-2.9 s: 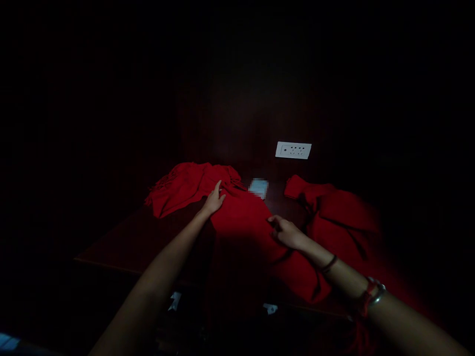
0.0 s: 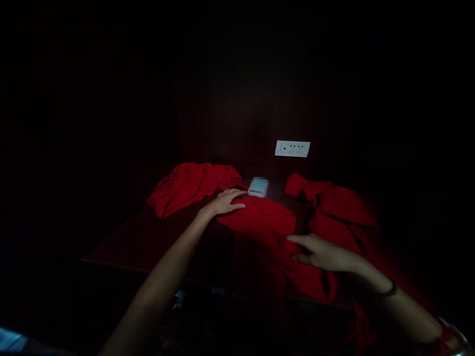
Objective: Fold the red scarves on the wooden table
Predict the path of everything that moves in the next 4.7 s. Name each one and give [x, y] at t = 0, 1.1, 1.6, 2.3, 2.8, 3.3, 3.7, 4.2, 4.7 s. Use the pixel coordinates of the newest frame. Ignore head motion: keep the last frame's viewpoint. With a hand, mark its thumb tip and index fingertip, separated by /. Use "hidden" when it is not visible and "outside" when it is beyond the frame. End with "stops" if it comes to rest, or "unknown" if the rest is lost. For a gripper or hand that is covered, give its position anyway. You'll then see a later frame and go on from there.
red fringed scarf: [261, 229] [258, 223] [262, 219] [253, 227] [245, 226] [238, 227] [234, 231] [239, 221] [250, 220]
right hand: [293, 254]/[282, 242] [321, 218]/[316, 216] [334, 199]/[328, 198] [266, 220]/[265, 211] [264, 213]/[267, 205] [256, 214]/[251, 214] [253, 224]/[239, 222] [246, 202]/[244, 198] [265, 196]/[270, 189]

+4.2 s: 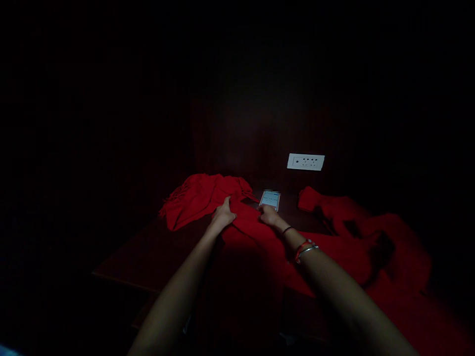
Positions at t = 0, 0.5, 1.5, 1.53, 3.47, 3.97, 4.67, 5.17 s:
red fringed scarf: [251, 237] [262, 238] [268, 238] [268, 238] [300, 235] [273, 243] [265, 248] [272, 256]
left hand: [234, 215]/[230, 197] [235, 203]/[231, 193] [239, 208]/[236, 197] [239, 208]/[235, 197] [265, 242]/[269, 242] [232, 233]/[241, 234] [236, 251]/[236, 243] [261, 257]/[258, 238]
right hand: [259, 217]/[256, 212] [279, 211]/[283, 204] [302, 211]/[298, 210] [302, 212]/[299, 212] [324, 199]/[321, 199] [299, 257]/[294, 253] [268, 262]/[267, 238] [283, 248]/[276, 227]

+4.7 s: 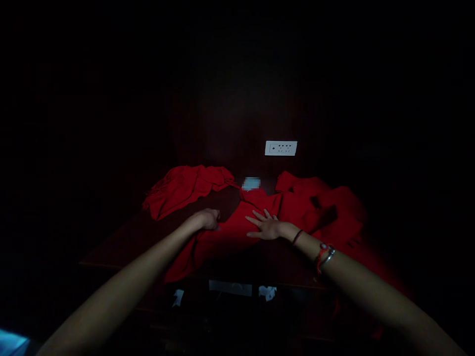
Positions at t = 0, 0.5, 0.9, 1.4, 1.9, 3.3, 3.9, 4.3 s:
red fringed scarf: [243, 224] [250, 231] [263, 236] [261, 230] [255, 227] [255, 227] [253, 222] [250, 226]
left hand: [218, 230]/[219, 223] [239, 231]/[238, 217] [253, 244]/[253, 226] [253, 216]/[253, 207] [233, 202]/[228, 196] [239, 213]/[244, 198] unknown
right hand: [245, 235]/[247, 217] [259, 223]/[255, 208] [258, 231]/[257, 209] [272, 205]/[267, 194] [261, 225]/[258, 225] [258, 208]/[259, 210] [260, 201]/[261, 203] [261, 215]/[263, 205]

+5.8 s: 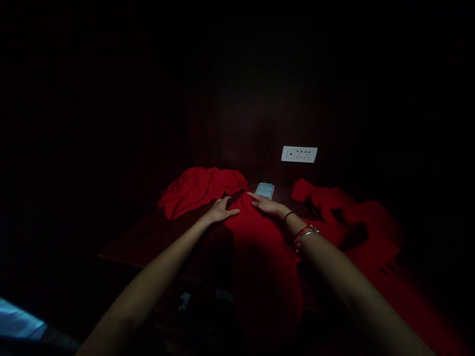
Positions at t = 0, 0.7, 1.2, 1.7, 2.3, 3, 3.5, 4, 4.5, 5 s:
red fringed scarf: [261, 237] [260, 221] [261, 231] [261, 234] [256, 236] [266, 238] [266, 232] [254, 225] [253, 217] [262, 227]
left hand: [235, 210]/[231, 201] [225, 195]/[227, 201] [227, 201]/[225, 203] [232, 200]/[231, 199] [245, 215]/[244, 205] [250, 212]/[248, 203] [233, 204]/[230, 199] [240, 185]/[239, 183] [240, 171]/[241, 172] [240, 189]/[238, 187]
right hand: [253, 203]/[246, 195] [272, 200]/[268, 201] [282, 225]/[283, 223] [283, 228]/[283, 221] [260, 243]/[258, 223] [274, 256]/[267, 231] [274, 214]/[277, 211] [259, 224]/[257, 223] [265, 217]/[266, 195] [272, 218]/[272, 203]

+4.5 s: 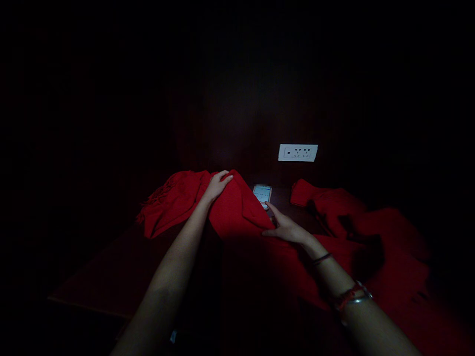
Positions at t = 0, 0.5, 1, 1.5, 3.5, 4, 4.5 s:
red fringed scarf: [249, 229] [259, 240] [258, 254] [258, 239] [250, 249] [267, 254] [270, 254]
left hand: [232, 175]/[233, 176] [233, 195]/[231, 192] [235, 230]/[234, 213] [235, 193]/[236, 193] [213, 205]/[209, 195] [247, 233]/[239, 217] unknown
right hand: [262, 231]/[263, 203] [271, 229]/[271, 212] [264, 265]/[260, 240] [249, 202]/[248, 188] [258, 273]/[251, 253] [293, 281]/[274, 260] [333, 268]/[311, 247]

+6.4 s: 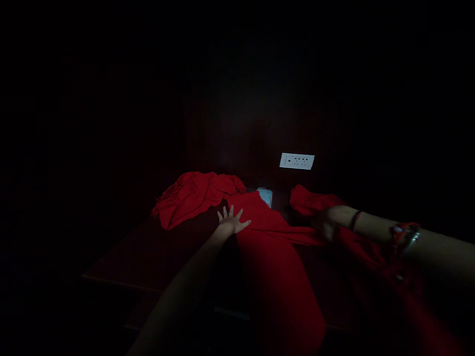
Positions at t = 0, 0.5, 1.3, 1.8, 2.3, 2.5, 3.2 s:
red fringed scarf: hidden [268, 239] [271, 240] [270, 244] [271, 245] [274, 247] [270, 224]

